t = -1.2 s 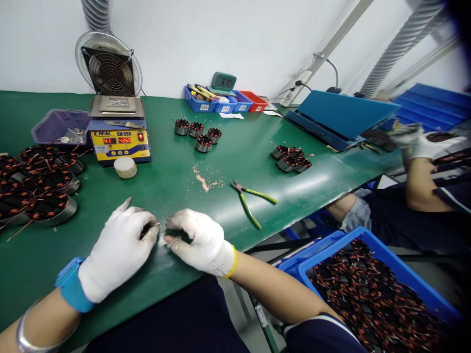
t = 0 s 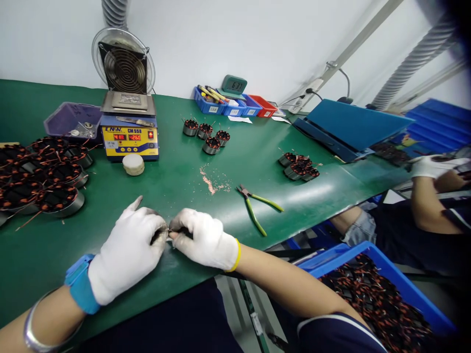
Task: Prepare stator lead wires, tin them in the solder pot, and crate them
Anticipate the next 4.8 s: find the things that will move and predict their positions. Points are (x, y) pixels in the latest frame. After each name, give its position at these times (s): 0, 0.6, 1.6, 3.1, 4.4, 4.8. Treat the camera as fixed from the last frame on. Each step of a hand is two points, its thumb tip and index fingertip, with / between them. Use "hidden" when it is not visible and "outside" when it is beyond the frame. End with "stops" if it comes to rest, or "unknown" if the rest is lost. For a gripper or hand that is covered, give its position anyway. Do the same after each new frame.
right hand: (171, 233)/(168, 229) (171, 233)/(170, 226) (172, 230)/(172, 237) (171, 242)/(166, 233) (171, 236)/(168, 231) (168, 233)/(168, 243)

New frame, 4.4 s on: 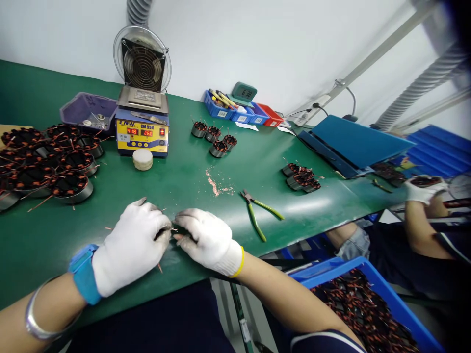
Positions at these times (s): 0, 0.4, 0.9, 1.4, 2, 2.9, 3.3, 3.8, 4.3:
right hand: (177, 231)/(174, 227) (173, 228)/(172, 239) (174, 230)/(173, 235) (178, 233)/(174, 233) (167, 238)/(167, 242) (176, 241)/(171, 230) (172, 228)/(170, 224) (181, 226)/(170, 224) (173, 230)/(173, 224)

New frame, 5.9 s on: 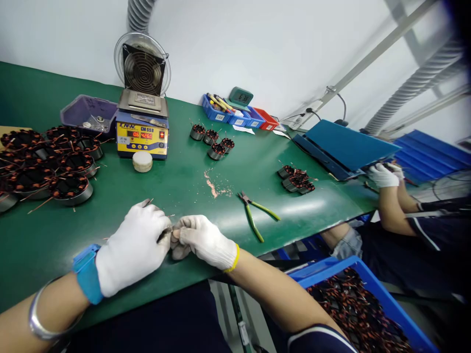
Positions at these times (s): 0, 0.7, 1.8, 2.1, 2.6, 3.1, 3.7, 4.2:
copper-wound stator: (159, 236) (159, 238) (156, 231) (158, 224) (159, 226) (157, 228) (156, 229) (151, 230)
green-handled wire cutters: (252, 209) (252, 209) (255, 212) (193, 252) (188, 251) (196, 244) (188, 240) (193, 239)
left hand: (167, 231)/(164, 240) (169, 231)/(164, 241) (166, 218)/(166, 225) (166, 214)/(166, 216) (166, 214)/(166, 217) (165, 219)/(166, 223) (167, 222)/(167, 228) (167, 225)/(168, 223)
right hand: (173, 236)/(171, 243) (187, 222)/(187, 231) (250, 217)/(253, 198) (190, 277)/(177, 250) (182, 271)/(175, 254) (190, 261)/(178, 238) (182, 253)/(175, 239) (186, 252)/(176, 234)

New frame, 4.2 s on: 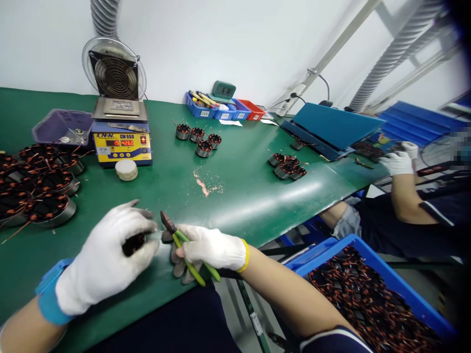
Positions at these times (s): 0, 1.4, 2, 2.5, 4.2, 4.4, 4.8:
copper-wound stator: (135, 242) (122, 237) (128, 234) (129, 233) hidden outside outside
green-handled wire cutters: (183, 244) (184, 242) (169, 249) (169, 247) (236, 200) (243, 204) (243, 204)
left hand: (152, 235)/(154, 232) (137, 229)/(133, 216) (138, 226)/(143, 228) (140, 226)/(144, 227) unknown
right hand: (176, 259)/(166, 241) (180, 262)/(169, 240) (167, 267)/(154, 248) (162, 264)/(155, 248) (231, 200)/(234, 188) (214, 178)/(220, 156) (198, 149)/(202, 147)

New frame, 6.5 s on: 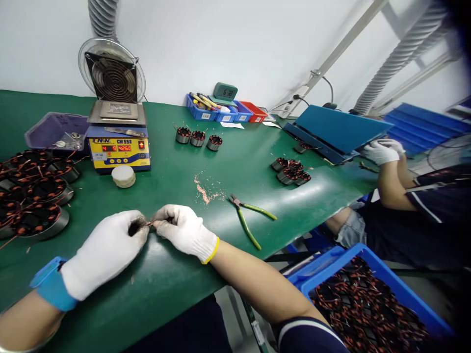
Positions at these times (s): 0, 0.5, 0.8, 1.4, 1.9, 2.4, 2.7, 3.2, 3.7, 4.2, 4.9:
copper-wound stator: (135, 230) (138, 236) (139, 238) (136, 264) (146, 263) (125, 317) (144, 278) (126, 318) (144, 282) (134, 310) (146, 251)
left hand: (148, 225)/(145, 234) (151, 231)/(150, 235) (149, 232)/(148, 241) (135, 274)/(147, 261) (145, 261)/(159, 239) (140, 307)/(155, 289) (145, 278)/(156, 252) (136, 306)/(153, 289) (142, 281)/(157, 252) (142, 295)/(153, 285) (148, 252)/(157, 231)
right hand: (153, 225)/(152, 223) (159, 222)/(160, 229) (154, 218)/(156, 240) (164, 254)/(164, 258) (188, 228)/(173, 252) (180, 309)/(179, 310) (204, 240)/(177, 254) (180, 305)/(176, 302) (181, 257)/(178, 273) (188, 303)/(180, 277) (161, 261)/(167, 247)

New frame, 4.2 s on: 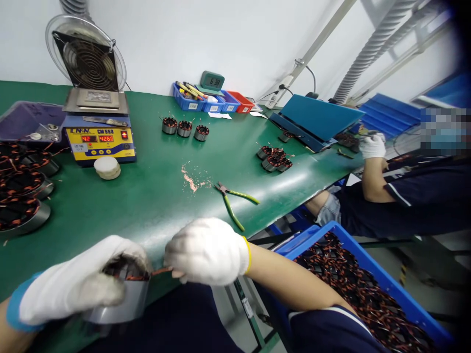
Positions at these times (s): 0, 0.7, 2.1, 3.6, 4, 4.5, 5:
copper-wound stator: (121, 289) (134, 239) (136, 241) (137, 242) (138, 243) (139, 242) (123, 246)
left hand: (129, 276)/(141, 268) (135, 239)/(144, 219) (145, 231)/(143, 242) (146, 233)/(144, 243) (147, 234)/(146, 243) (148, 232)/(148, 240) (127, 246)/(137, 224)
right hand: (172, 278)/(165, 258) (149, 247)/(155, 234) (154, 234)/(151, 230) (160, 237)/(150, 232) (154, 235)/(154, 238) (160, 228)/(162, 231) (130, 272)/(145, 249)

